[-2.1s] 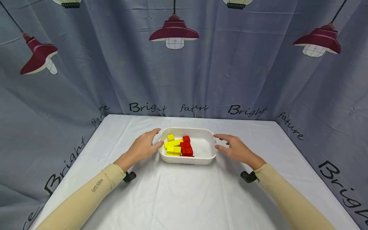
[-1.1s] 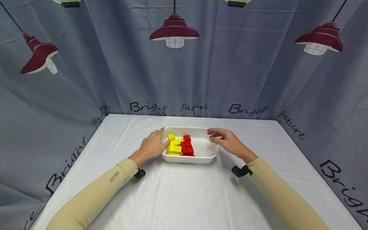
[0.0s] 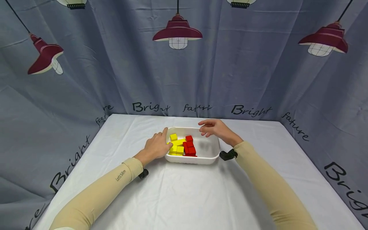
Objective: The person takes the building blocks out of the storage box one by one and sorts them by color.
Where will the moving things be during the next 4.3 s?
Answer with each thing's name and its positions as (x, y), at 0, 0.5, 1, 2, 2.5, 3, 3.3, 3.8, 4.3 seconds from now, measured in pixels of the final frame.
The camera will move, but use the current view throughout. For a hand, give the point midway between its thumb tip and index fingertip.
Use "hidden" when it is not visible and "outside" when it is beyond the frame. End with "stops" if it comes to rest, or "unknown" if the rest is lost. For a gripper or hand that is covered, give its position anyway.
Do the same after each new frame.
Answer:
right hand: (204, 127) (198, 129) (195, 132) (194, 137) (195, 139) stops

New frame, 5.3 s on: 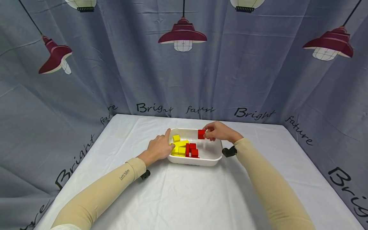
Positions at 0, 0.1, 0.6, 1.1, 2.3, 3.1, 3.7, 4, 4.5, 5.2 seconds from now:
red cube block: (201, 134) (203, 133) (212, 131) (222, 130) (227, 141) stops
right hand: (208, 135) (209, 134) (218, 131) (230, 130) (234, 141) (232, 141) (231, 141) (231, 141) (231, 142) (234, 139)

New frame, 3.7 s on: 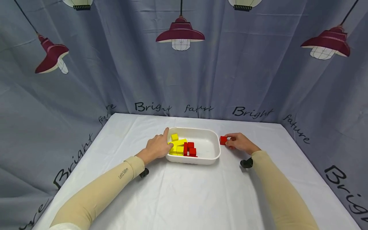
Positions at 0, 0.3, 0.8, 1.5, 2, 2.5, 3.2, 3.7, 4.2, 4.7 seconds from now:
right hand: (229, 140) (229, 140) (229, 141) (232, 138) (226, 131) (220, 129) (214, 131) (206, 132) (201, 134) (198, 136)

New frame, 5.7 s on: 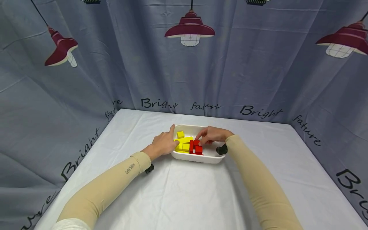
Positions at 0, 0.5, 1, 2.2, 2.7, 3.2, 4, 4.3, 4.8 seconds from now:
red cube block: (197, 143) (196, 142) (196, 142) (196, 141) (198, 137) (205, 132) (224, 127) (231, 128) (240, 132)
right hand: (202, 143) (203, 143) (203, 141) (203, 141) (204, 137) (211, 131) (232, 126) (239, 126) (247, 131)

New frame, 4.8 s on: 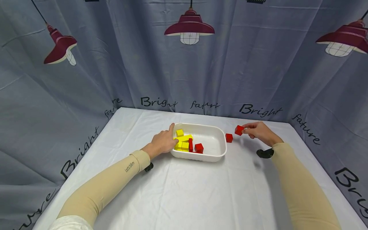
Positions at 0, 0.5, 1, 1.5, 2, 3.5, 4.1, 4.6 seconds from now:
red cube block: (229, 138) (229, 138) (229, 138) (229, 138) (228, 135) (228, 130) stops
red cube block: (239, 130) (240, 136) (239, 138) (238, 138) (235, 137) (236, 136) (237, 132) (237, 132)
right hand: (246, 130) (247, 135) (245, 137) (237, 137) (235, 135) (240, 135) (242, 133) (241, 130)

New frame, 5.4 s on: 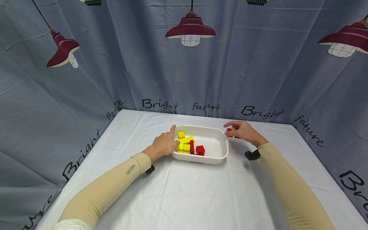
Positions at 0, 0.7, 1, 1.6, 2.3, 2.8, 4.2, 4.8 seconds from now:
red cube block: (201, 150) (201, 150) (201, 150) (201, 150) (201, 150) (200, 150) (202, 144) (212, 134)
right hand: (229, 130) (217, 135) (213, 138) (208, 142) (206, 147) (206, 149) (209, 144) (219, 134)

